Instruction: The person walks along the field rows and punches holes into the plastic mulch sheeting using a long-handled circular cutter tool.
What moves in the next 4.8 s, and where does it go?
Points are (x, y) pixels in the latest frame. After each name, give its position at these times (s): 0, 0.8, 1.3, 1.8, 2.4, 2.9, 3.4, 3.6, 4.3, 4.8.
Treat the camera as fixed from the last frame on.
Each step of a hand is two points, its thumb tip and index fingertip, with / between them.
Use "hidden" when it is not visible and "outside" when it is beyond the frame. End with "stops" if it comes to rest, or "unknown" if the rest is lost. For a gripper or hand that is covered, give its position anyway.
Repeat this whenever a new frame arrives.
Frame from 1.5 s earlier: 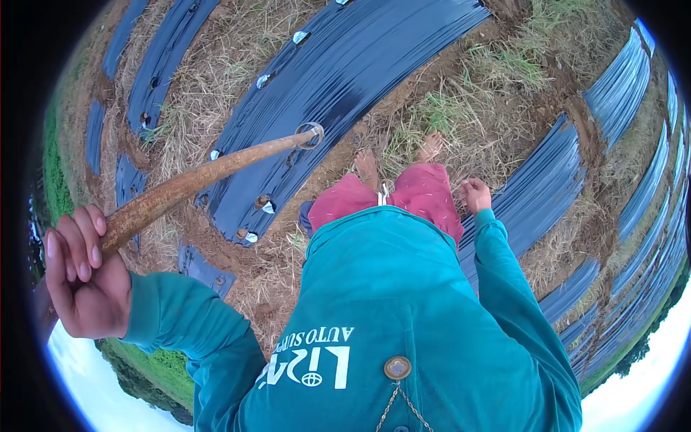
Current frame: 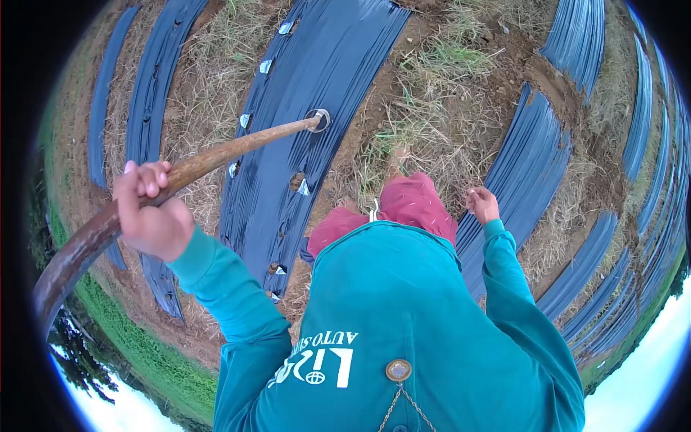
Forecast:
long wooden-handled circular cutter: (189, 170) outside outside hidden hidden hidden hidden hidden hidden hidden
right hand: (471, 191)/(469, 192) (513, 172)/(509, 175) (526, 159)/(522, 162) (548, 74)/(545, 77) (563, 103)/(561, 107) (594, 55)/(592, 57) (601, 46)/(599, 48) (598, 33)/(597, 35) unknown

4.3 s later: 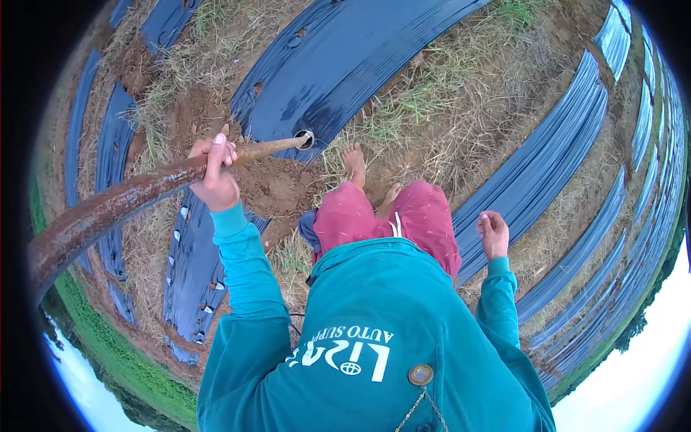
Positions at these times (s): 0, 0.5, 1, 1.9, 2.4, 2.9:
long wooden-handled circular cutter: (186, 171) outside (289, 30) hidden outside hidden
right hand: (485, 214)/(482, 215) (508, 193)/(505, 196) (531, 157)/(527, 161) (556, 153)/(552, 156) (578, 128)/(575, 132) (575, 96)/(572, 100)

